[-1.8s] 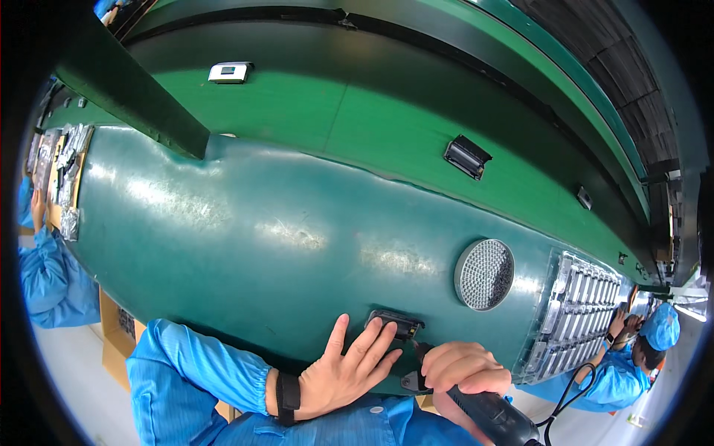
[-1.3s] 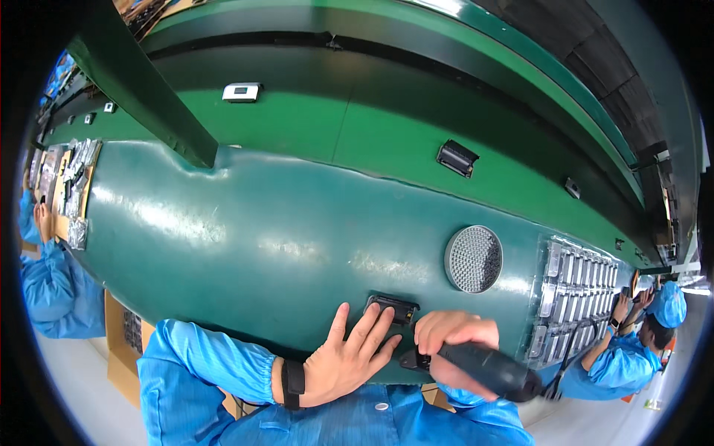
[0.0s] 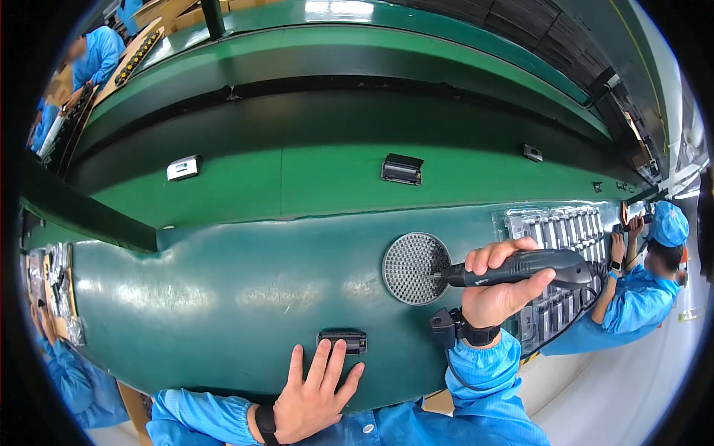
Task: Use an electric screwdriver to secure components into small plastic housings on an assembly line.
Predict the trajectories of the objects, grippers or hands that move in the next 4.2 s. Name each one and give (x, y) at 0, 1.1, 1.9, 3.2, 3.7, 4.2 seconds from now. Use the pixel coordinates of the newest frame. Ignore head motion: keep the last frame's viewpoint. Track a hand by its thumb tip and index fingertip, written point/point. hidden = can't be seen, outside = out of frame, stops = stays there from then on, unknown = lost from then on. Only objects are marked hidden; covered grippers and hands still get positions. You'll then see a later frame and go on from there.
black electric screwdriver: (515, 269) (505, 272) (495, 267) (430, 377) (418, 393) (415, 390)
left hand: (339, 414)/(361, 368) (337, 419)/(360, 371) (339, 418)/(361, 372) (351, 391)/(361, 368) stops
right hand: (556, 278)/(518, 240) (534, 287)/(505, 242) (524, 284)/(496, 242) (445, 423)/(423, 358) (411, 425)/(406, 374) (402, 428)/(390, 373)

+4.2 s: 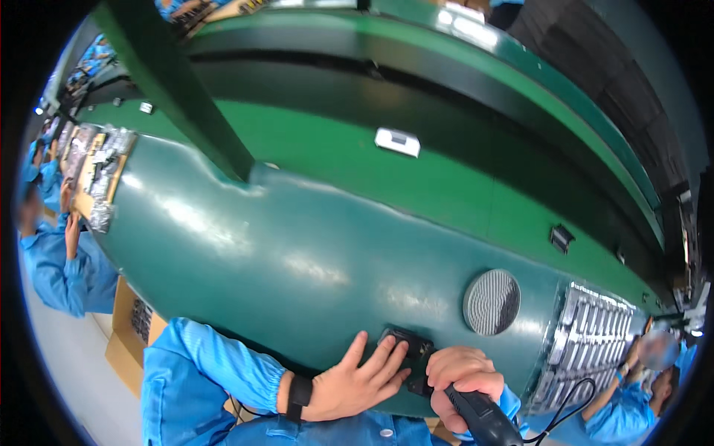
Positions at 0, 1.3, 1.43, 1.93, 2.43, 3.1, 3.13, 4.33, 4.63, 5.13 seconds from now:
black electric screwdriver: (473, 408) (540, 315) (540, 317) (537, 311) (545, 312) (538, 310) (539, 311) (540, 304) (545, 307) (550, 311)
black plastic housing: (406, 343) (395, 342) (395, 342) (395, 342) (389, 334) stops
left hand: (382, 391)/(403, 369) outside outside outside (367, 348)/(393, 318) (361, 350)/(386, 320) (361, 350)/(386, 320) (471, 303)/(479, 294) (469, 292)/(469, 292) (467, 276)/(493, 265)
right hand: (445, 439)/(458, 388) (581, 311)/(561, 296) (582, 312)/(562, 297) (577, 312)/(561, 292) (566, 325)/(556, 291) (557, 320)/(549, 289) (557, 320)/(549, 289) (578, 307)/(558, 289) (586, 313)/(570, 294) (588, 320)/(575, 297)

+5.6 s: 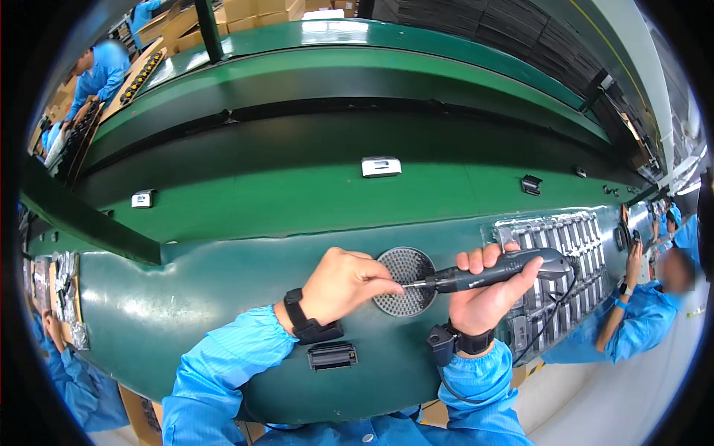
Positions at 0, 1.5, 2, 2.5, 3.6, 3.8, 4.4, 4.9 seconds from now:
black electric screwdriver: (491, 273) (490, 279) (491, 278) (492, 277) (497, 278) (495, 280) (501, 300) (462, 349)
left hand: (397, 290)/(395, 283) (393, 295)/(386, 292) (396, 298)/(379, 298) (400, 299)/(406, 283) (399, 295)/(403, 289) (399, 298)/(403, 290) (400, 304)/(403, 292) (313, 381)/(325, 363)
right hand: (543, 262)/(511, 248) (544, 270)/(511, 252) (543, 267)/(510, 252) (544, 268)/(510, 253) (549, 272)/(518, 253) (549, 272)/(516, 254) (557, 316)/(527, 273) (504, 376)/(461, 329)

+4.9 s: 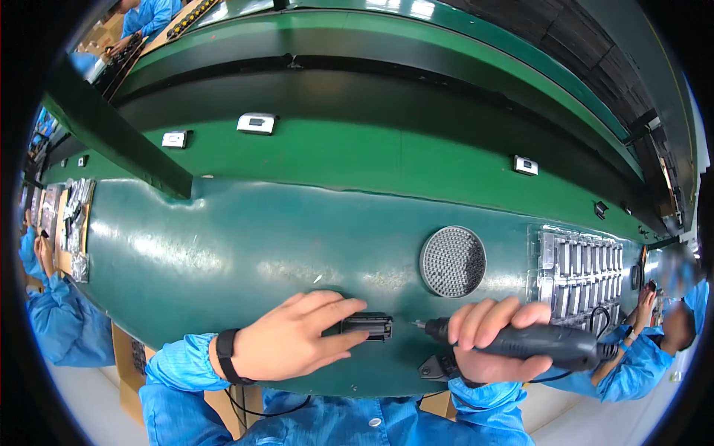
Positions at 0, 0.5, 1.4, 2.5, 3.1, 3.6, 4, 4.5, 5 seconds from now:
black electric screwdriver: (519, 340) (452, 361) (414, 365) (517, 289) (509, 290) (507, 297) (486, 355) (440, 365) (427, 379)
black plastic housing: (366, 327) (368, 328) (363, 326) (366, 323) (361, 324) (364, 320) (387, 314) stops
left hand: (344, 352)/(363, 334) (346, 346)/(356, 314) (347, 342)/(358, 315) (341, 348)/(349, 307) (328, 344)/(341, 311) (339, 343)/(348, 310) (366, 334)/(380, 298) stops
right hand: (551, 373)/(523, 320) (478, 403)/(448, 336) (405, 406)/(401, 336) (562, 307)/(535, 262) (528, 320)/(507, 260) (531, 335)/(513, 268) (513, 396)/(494, 333) (441, 408)/(429, 340) (387, 412)/(393, 349)

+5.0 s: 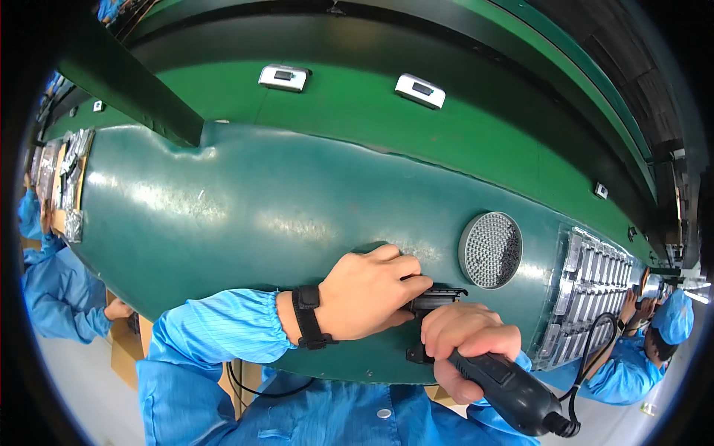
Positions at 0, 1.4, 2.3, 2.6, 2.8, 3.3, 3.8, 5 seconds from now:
black electric screwdriver: (489, 374) (570, 271) (575, 257) (540, 271) stops
black plastic housing: (435, 299) (274, 89) (264, 64) (287, 64) (610, 328) stops
left hand: (404, 315)/(427, 284) (250, 92)/(249, 70) (256, 92)/(255, 68) (265, 86)/(269, 66) (375, 252)/(388, 216) (446, 429)/(466, 427) (476, 421)/(498, 408) (510, 409)/(503, 384)
right hand: (453, 409)/(467, 346) (605, 272)/(589, 254) (593, 275)/(583, 244) (526, 287)/(519, 268) (517, 336)/(510, 318) (464, 314)/(460, 299) (404, 328)/(414, 315) (402, 382)/(405, 372)

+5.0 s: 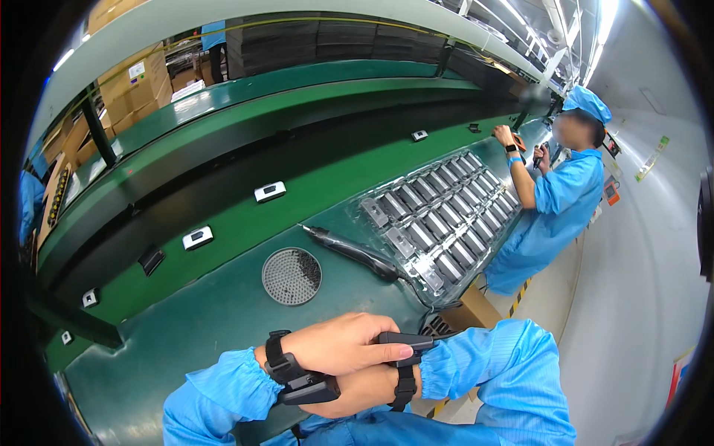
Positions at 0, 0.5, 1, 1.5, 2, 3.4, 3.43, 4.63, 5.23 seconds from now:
left hand: (403, 354)/(392, 343) (392, 352)/(388, 328) (355, 329)/(347, 307) (407, 352)/(410, 302) (417, 368)/(418, 322) (257, 266)/(272, 273) (249, 263)/(265, 270) (283, 292)/(279, 289) (231, 256)/(237, 248)
right hand: (307, 399)/(305, 391) (318, 366)/(301, 352) (310, 331)/(307, 321) (334, 325)/(317, 317) (364, 326)/(351, 300) (296, 376)/(290, 338) (286, 391)/(281, 346) (281, 377)/(274, 372) (274, 375)/(269, 367)

